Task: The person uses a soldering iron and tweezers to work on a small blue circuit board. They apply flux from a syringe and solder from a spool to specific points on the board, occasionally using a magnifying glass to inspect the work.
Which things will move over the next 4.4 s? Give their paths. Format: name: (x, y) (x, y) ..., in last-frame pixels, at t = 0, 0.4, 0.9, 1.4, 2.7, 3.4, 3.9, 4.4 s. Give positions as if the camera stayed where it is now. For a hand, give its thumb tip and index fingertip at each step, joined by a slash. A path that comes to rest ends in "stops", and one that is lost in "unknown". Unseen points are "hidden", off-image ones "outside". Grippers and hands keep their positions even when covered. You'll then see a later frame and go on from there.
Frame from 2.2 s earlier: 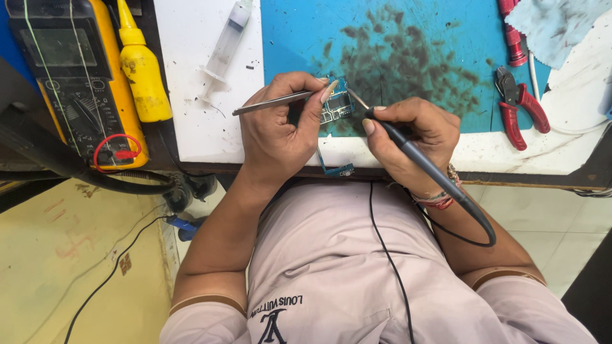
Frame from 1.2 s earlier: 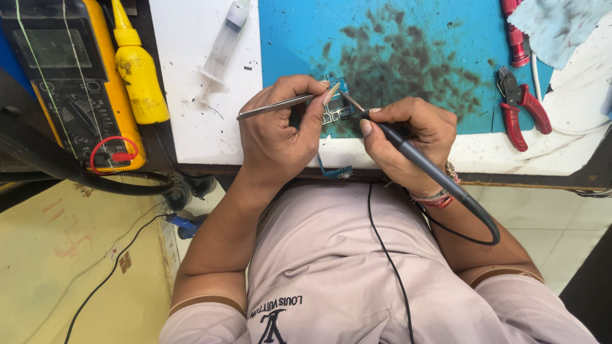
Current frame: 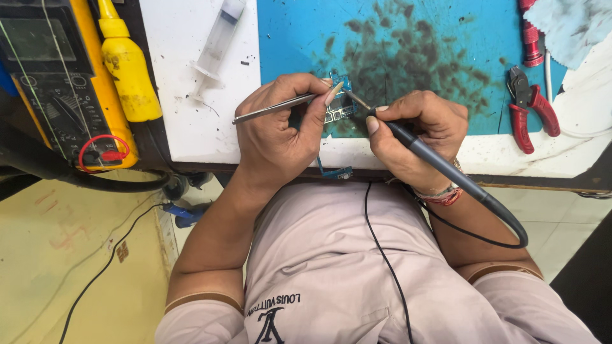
grey soldering iron: (429, 156) (429, 160) (429, 159) (428, 158) (427, 155) (425, 155) (426, 154) (409, 148)
metal tweezers: (285, 105) (288, 107) (287, 106) (288, 105) (289, 104) (288, 104) (288, 103) (267, 108)
right hand: (373, 118)/(387, 115) (374, 120)/(386, 118) (372, 120)/(385, 117) (373, 118)/(386, 117) (373, 114)/(385, 113) (372, 114)/(384, 112) (371, 113)/(384, 112) (356, 110)/(376, 83)

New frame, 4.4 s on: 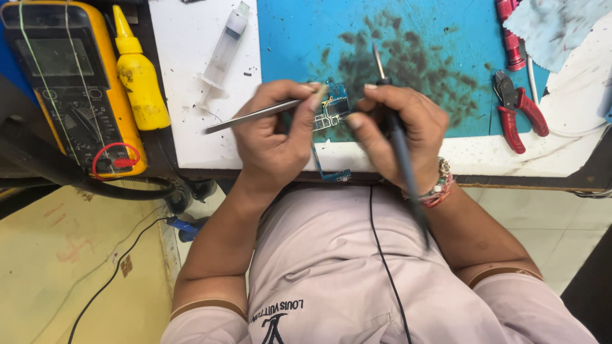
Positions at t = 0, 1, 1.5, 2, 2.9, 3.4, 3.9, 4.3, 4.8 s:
grey soldering iron: (400, 148) (357, 135) (368, 114) (384, 116) (429, 141) (416, 152) (417, 160) (417, 165) (415, 165)
metal tweezers: (265, 113) (206, 131) (238, 117) (272, 122) (279, 115) (283, 111) stops
small blue circuit board: (331, 113) (324, 91) (326, 82) (339, 80) (343, 71) stops
left hand: (313, 98)/(304, 93) (245, 106)/(229, 107) (288, 98)/(272, 98) (312, 106)/(301, 101) (318, 102)/(310, 97) (324, 100)/(315, 94) stops
right hand: (349, 114)/(366, 88) (332, 125)/(328, 86) (351, 94)/(349, 68) (363, 78)/(381, 70) (397, 99)/(415, 64) (380, 124)/(385, 108) (372, 124)/(383, 118) (370, 130)/(383, 127) (365, 130)/(379, 126)

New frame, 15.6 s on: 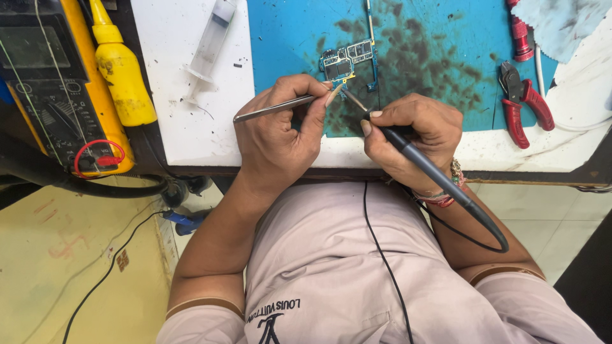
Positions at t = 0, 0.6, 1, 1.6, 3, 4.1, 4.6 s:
right hand: (367, 121)/(381, 117) (367, 123)/(381, 119) (367, 123)/(381, 120) (368, 120)/(383, 117) (365, 119)/(379, 114) (365, 120)/(378, 115) (376, 113)/(394, 107)

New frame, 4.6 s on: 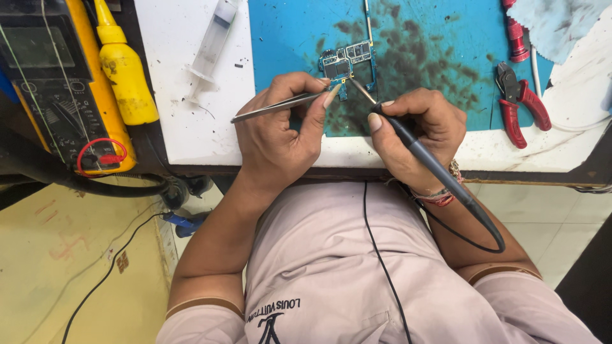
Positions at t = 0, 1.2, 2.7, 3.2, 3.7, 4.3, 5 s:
grey soldering iron: (423, 155) (416, 156) (420, 165) (420, 167) (428, 179) (391, 179) (416, 164)
metal tweezers: (286, 104) (278, 28) stops
left hand: (326, 92)/(314, 85) (302, 95)/(291, 82) unknown
right hand: (374, 114)/(392, 108) (371, 117)/(387, 110) (373, 121)/(389, 114) (373, 122)/(387, 114) (383, 130)/(387, 109) (343, 154)/(370, 144) (371, 130)/(385, 105)

